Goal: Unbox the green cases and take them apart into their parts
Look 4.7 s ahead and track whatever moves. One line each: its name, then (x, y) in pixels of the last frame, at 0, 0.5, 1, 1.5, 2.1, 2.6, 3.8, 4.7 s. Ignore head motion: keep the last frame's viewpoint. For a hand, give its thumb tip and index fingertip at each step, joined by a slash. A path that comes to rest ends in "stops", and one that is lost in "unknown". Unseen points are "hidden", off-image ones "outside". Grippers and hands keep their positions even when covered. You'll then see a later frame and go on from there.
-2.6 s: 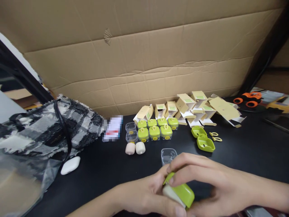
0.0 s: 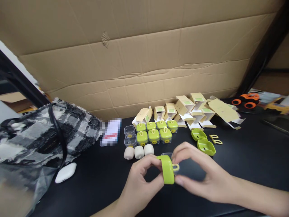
green case lid: (167, 169) (184, 168) (225, 166) (217, 161) stops
clear case base: (167, 155) (167, 155) (167, 155) (167, 155) (170, 164) (170, 167) (139, 137) (119, 141)
yellow loop: (176, 168) (164, 174) (167, 170) (172, 171) (211, 127) (212, 132) stops
left hand: (168, 175)/(166, 175) (155, 172)/(160, 174) (155, 169)/(162, 170) (162, 172)/(166, 171) (170, 180)/(175, 174) (168, 177)/(175, 177) (136, 145)/(141, 146) (120, 144)/(121, 150)
right hand: (176, 181)/(172, 166) (187, 175)/(185, 170) (234, 177)/(234, 178) (218, 175)/(213, 164) (216, 131)/(213, 129) (214, 132)/(209, 130) (207, 128)/(203, 127) (167, 132)/(167, 134)

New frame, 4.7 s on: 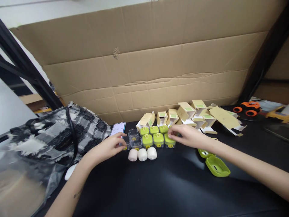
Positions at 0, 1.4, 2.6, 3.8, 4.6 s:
clear case base: (125, 142) (131, 143) stops
green case lid: (169, 139) (177, 139) (170, 173) (171, 195) (172, 194)
clear case base: (170, 145) (177, 145) (167, 181) (169, 163) (169, 163)
yellow loop: hidden (177, 134) (171, 167) hidden (176, 177)
green case lid: (158, 138) (165, 138) stops
clear case base: (158, 145) (165, 144) stops
yellow loop: (158, 135) (165, 135) stops
green case with clear base: (147, 141) (154, 140) stops
clear case base: (136, 142) (143, 141) stops
left hand: (125, 146)/(126, 151) (129, 139)/(127, 137) (173, 191)/(163, 161) outside/(175, 182) (188, 216)/(186, 176)
right hand: (170, 136)/(170, 138) (178, 134)/(177, 135) (172, 167)/(171, 170) (174, 209)/(159, 194) outside/(158, 208)

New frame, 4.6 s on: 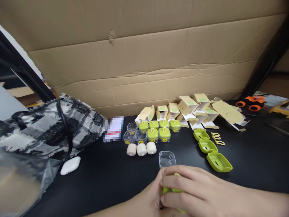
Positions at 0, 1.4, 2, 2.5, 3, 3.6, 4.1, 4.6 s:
green case lid: (173, 193) (206, 191) (215, 146) (201, 143) (168, 157) (168, 161) (179, 175) (200, 133)
pale pink roll: hidden (166, 212) (163, 143) (163, 147) stops
yellow loop: (177, 175) hidden hidden (202, 139) (175, 155) (175, 158) (173, 162) (170, 167)
left hand: outside/(187, 173) outside/(169, 194) (166, 147)/(167, 143) (163, 144)/(165, 144) (173, 160)/(168, 157) (172, 166)/(169, 164) (172, 173)/(172, 172) (163, 164)/(165, 168)
right hand: outside/(158, 208) (202, 203)/(180, 176) (203, 157)/(196, 130) (194, 154)/(187, 130) (176, 172)/(171, 153) (174, 164)/(180, 170) (176, 181)/(164, 169) (203, 142)/(206, 138)

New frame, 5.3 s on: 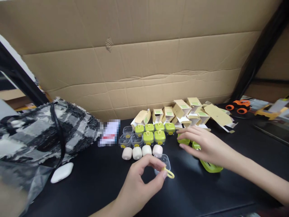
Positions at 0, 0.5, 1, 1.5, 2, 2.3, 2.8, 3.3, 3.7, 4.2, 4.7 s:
clear case base: (125, 140) (125, 140) (125, 140) (125, 140) (125, 140) (126, 141) (131, 141) (134, 140) stops
clear case base: (163, 163) (165, 165) (164, 164) (117, 128) (115, 137) (116, 139) (120, 142) stops
yellow loop: (169, 173) (201, 141) (218, 151) hidden hidden hidden hidden (217, 151) stops
green case lid: (160, 136) (160, 136) (160, 136) (160, 136) (160, 136) (160, 136) (166, 136) (170, 136) (170, 139) (163, 170) (170, 148)
clear case base: (160, 142) (160, 142) (160, 142) (160, 142) (160, 143) (161, 143) (166, 142) (170, 143) (170, 148) (161, 178) (161, 169)
yellow loop: (160, 132) (160, 132) (160, 132) (160, 132) (160, 133) (161, 132) (166, 133) (170, 132) (170, 135) (165, 164) (176, 140)
green case with clear base: (148, 138) (148, 138) (148, 138) (148, 138) (148, 138) (150, 138) (155, 138) (157, 137) stops
clear case base: (137, 140) (137, 140) (137, 140) (137, 140) (137, 140) (138, 140) (143, 140) (146, 139) stops
left hand: (163, 169)/(164, 170) (168, 178)/(171, 167) (162, 175)/(169, 167) (115, 135)/(116, 135) (112, 140)/(112, 146) (113, 141)/(113, 147) (120, 145)/(120, 150) (122, 147)/(123, 140) (150, 160)/(148, 142) (167, 185)/(160, 157) (162, 179)/(152, 152)
right hand: (182, 146)/(180, 144) (207, 144)/(204, 144) (214, 144)/(211, 144) (184, 150)/(181, 152) (165, 135)/(161, 132) (163, 137)/(162, 133) (168, 136)/(168, 131) (170, 132)/(171, 134) (173, 134)/(174, 137) (166, 165)/(166, 168) (179, 142)/(177, 143)

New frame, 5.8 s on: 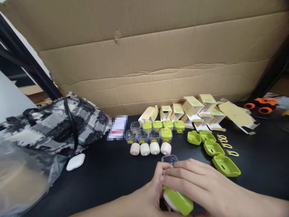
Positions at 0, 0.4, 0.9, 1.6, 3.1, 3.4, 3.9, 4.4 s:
green case lid: (179, 201) (178, 200) (191, 200) (197, 160) (170, 165) (172, 167) (177, 170) (198, 150)
pale pink roll: (169, 201) (171, 201) (146, 171) (126, 148) stops
yellow loop: hidden hidden (197, 184) hidden (178, 161) (179, 160) (170, 153) (162, 146)
left hand: outside/(179, 173) outside/(178, 158) unknown
right hand: (178, 216)/(158, 183) (177, 213)/(155, 190) (201, 215)/(171, 185) (198, 182)/(189, 143) (182, 162)/(182, 168) (183, 164)/(183, 172) (180, 173)/(164, 163) (204, 156)/(201, 154)

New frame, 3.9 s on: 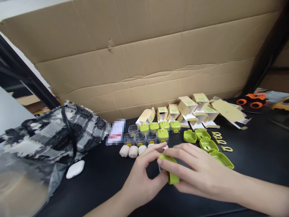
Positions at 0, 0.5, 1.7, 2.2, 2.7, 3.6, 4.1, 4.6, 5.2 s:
yellow loop: (227, 149) (227, 149) (227, 149) (227, 149) (227, 149) (225, 146) hidden hidden (218, 144)
green case lid: (171, 169) (193, 149) (195, 147) stops
clear case base: (161, 168) (161, 168) (175, 135) stops
yellow loop: (164, 153) (157, 148) (173, 175) (174, 171) (231, 153) (229, 148) hidden hidden (221, 149)
green case with clear base: (163, 136) (163, 136) (163, 136) (163, 136) (163, 136) (163, 136) (163, 136) (163, 133) (167, 172)
left hand: (169, 170)/(172, 164) (156, 149)/(153, 153) (169, 177)/(168, 178) (173, 175)/(172, 175) (175, 177)/(177, 176) (174, 177)/(177, 179) (175, 186)/(180, 186) (164, 166)/(167, 155) (169, 185)/(164, 156)
right hand: (174, 172)/(159, 163) (198, 154)/(195, 152) (180, 135)/(181, 137) (177, 174)/(174, 173) (234, 153)/(233, 153) (229, 144)/(222, 148) (171, 133)/(169, 130) (166, 128)/(166, 130) (170, 166)/(169, 167)

